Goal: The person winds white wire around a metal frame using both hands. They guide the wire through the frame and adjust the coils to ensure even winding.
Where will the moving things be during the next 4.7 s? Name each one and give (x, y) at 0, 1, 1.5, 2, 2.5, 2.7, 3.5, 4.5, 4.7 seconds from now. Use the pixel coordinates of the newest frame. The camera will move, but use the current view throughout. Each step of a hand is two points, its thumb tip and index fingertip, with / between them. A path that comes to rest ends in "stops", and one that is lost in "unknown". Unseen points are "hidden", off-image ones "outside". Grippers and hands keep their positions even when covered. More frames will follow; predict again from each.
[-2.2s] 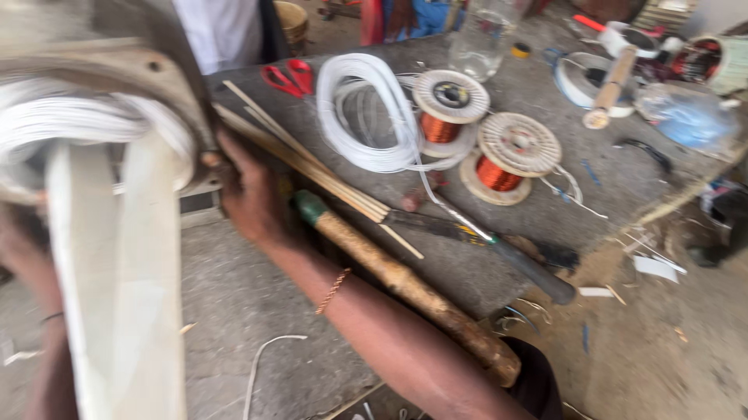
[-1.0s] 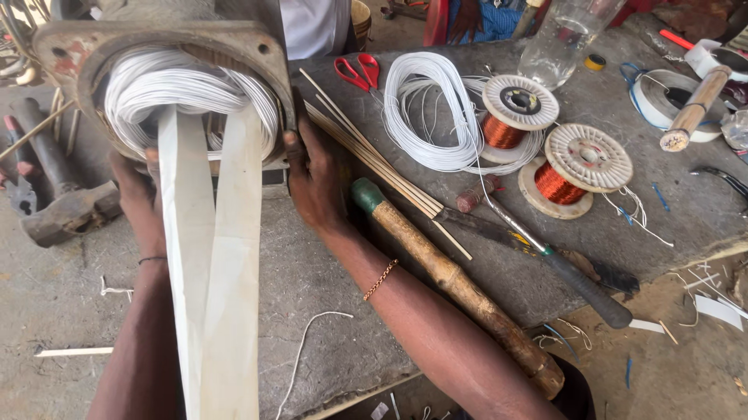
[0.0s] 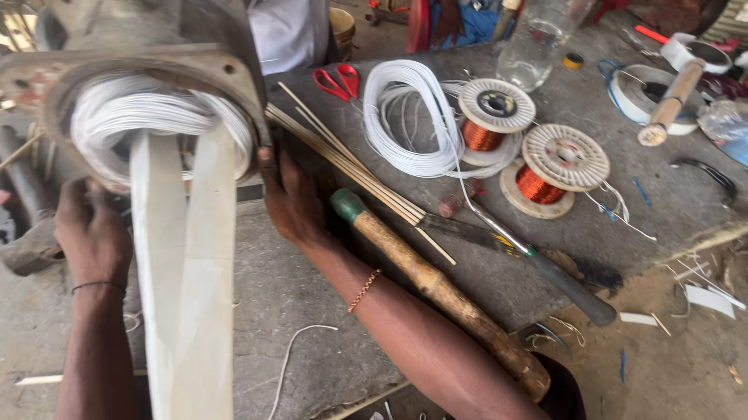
metal motor housing with white wire coils: (146, 105) (158, 96) (170, 96) (173, 116) (196, 140) (195, 141) (191, 117) stops
left hand: (90, 189)/(106, 182) (129, 210)/(114, 204) (145, 215)/(126, 195) (160, 184)/(88, 158) (145, 170)/(100, 152) (146, 170)/(114, 154) (148, 165)/(97, 159) (145, 165)/(124, 162) (149, 166)/(99, 161)
right hand: (263, 151)/(271, 124) (260, 154)/(269, 125) (261, 154)/(267, 125) (270, 150)/(266, 148) (270, 151)/(261, 154) (270, 152)/(260, 150) (268, 146)/(261, 143) stops

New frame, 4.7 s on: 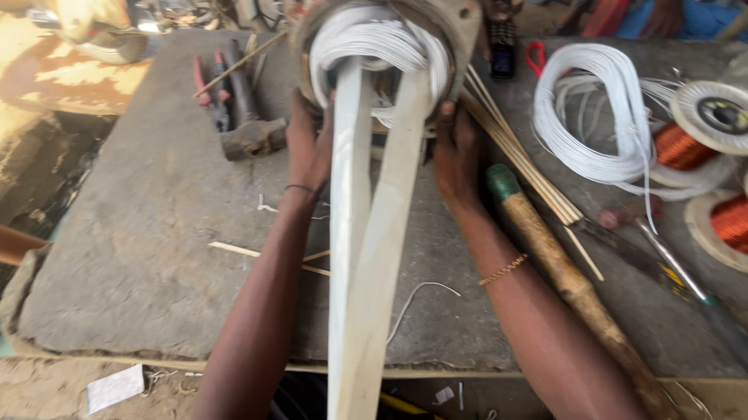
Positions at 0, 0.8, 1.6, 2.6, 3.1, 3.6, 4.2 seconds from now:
metal motor housing with white wire coils: (382, 58) (363, 50) (360, 51) (400, 53) (427, 90) (368, 50) (363, 51)
right hand: (446, 105)/(436, 104) (444, 108)/(430, 100) (444, 109)/(429, 99) (431, 112)/(440, 93) (435, 108)/(434, 89) (431, 113)/(421, 109) (441, 108)/(466, 71)

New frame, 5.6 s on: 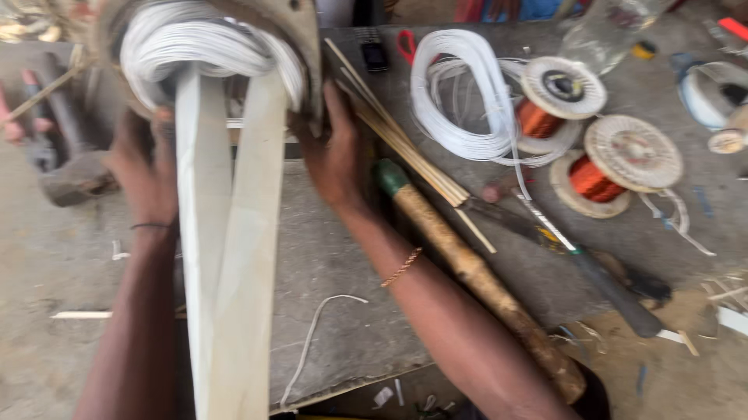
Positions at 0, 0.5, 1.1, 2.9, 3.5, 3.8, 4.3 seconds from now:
metal motor housing with white wire coils: (210, 52) (199, 64) (217, 66) (244, 74) (229, 68) (235, 70) (249, 83)
left hand: (164, 109)/(160, 101) (168, 118)/(153, 107) (166, 117)/(143, 106) (179, 115)/(159, 103) (174, 117)/(152, 105) (174, 114)/(163, 108) (178, 112)/(163, 99)

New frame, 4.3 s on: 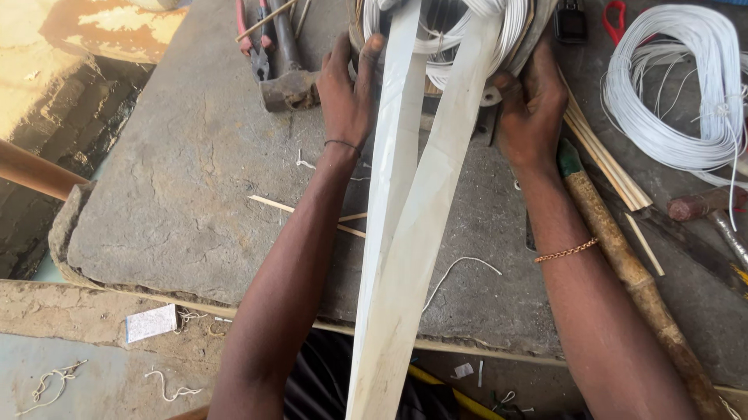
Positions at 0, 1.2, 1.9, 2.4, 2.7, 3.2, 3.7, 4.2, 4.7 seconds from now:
metal motor housing with white wire coils: (450, 29) (458, 52) (460, 60) (446, 52) (432, 37) outside outside (449, 7) (443, 36)
long white insulation strip: (386, 175) (386, 175) (386, 175) (386, 175) (386, 175) (386, 175) (386, 175) (380, 227) (386, 256)
long white insulation strip: (430, 192) (430, 192) (430, 192) (430, 192) (402, 210) (393, 231) (329, 339) stops
left hand: (379, 47)/(361, 35) (381, 53)/(368, 43) (377, 45)/(372, 45) (374, 46)/(369, 33) (378, 44)/(371, 33) (384, 39)/(365, 27) (385, 34)/(368, 25) (382, 29)/(353, 9) (391, 156)/(404, 167)
right hand: (493, 73)/(528, 21) (498, 86)/(536, 20) (500, 75)/(535, 15) (547, 54)/(564, 20) (443, 46)/(435, 34) (423, 62)/(432, 14) (403, 68)/(394, 53) (399, 76)/(397, 70) (410, 81)/(404, 72)

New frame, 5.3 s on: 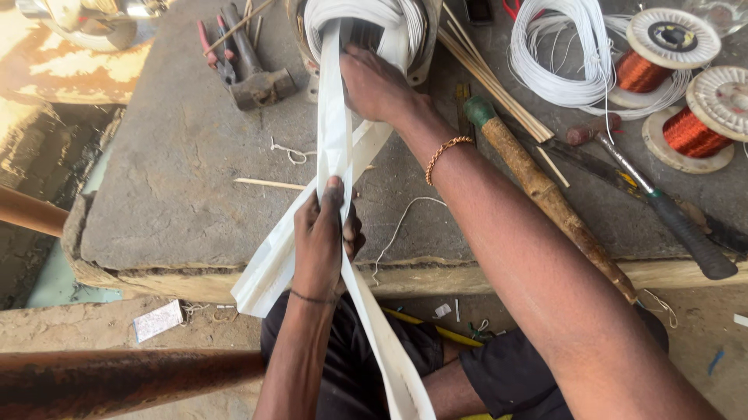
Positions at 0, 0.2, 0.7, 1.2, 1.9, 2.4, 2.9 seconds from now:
metal motor housing with white wire coils: (365, 26) (363, 24) (367, 36) (399, 57) (367, 12) (376, 24) (379, 10)
long white insulation strip: (339, 222) (340, 219) (336, 226) (334, 235) (238, 244) (207, 248) (207, 248)
long white insulation strip: (304, 210) (304, 210) (304, 210) (304, 210) (304, 210) (304, 210) (365, 189)
left hand: (334, 179)/(353, 198) (333, 177)/(354, 196) (331, 171)/(346, 192) (330, 205)/(350, 225) (290, 87)/(233, 58) (348, 18)/(330, 28) (351, 26)/(315, 26)
right hand: (352, 81)/(344, 74) (349, 78)/(341, 74) (349, 72)/(347, 68) (345, 69)/(341, 64) (350, 125)/(323, 66) (391, 157)/(378, 148) (373, 46)/(380, 51)

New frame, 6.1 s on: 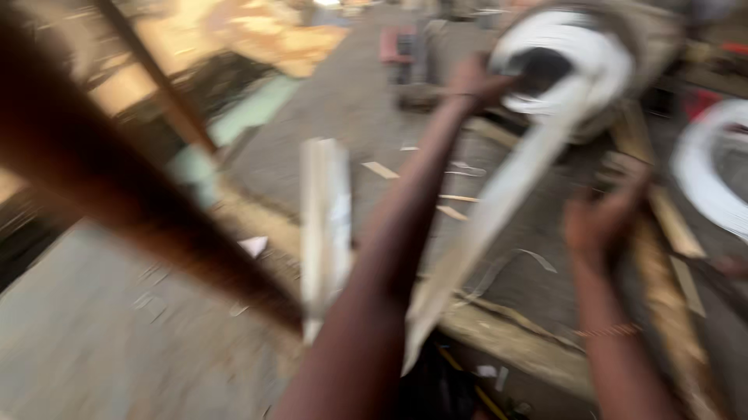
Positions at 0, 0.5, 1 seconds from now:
left hand: (544, 70)/(518, 66) (522, 81)/(492, 72) (522, 81)/(495, 73)

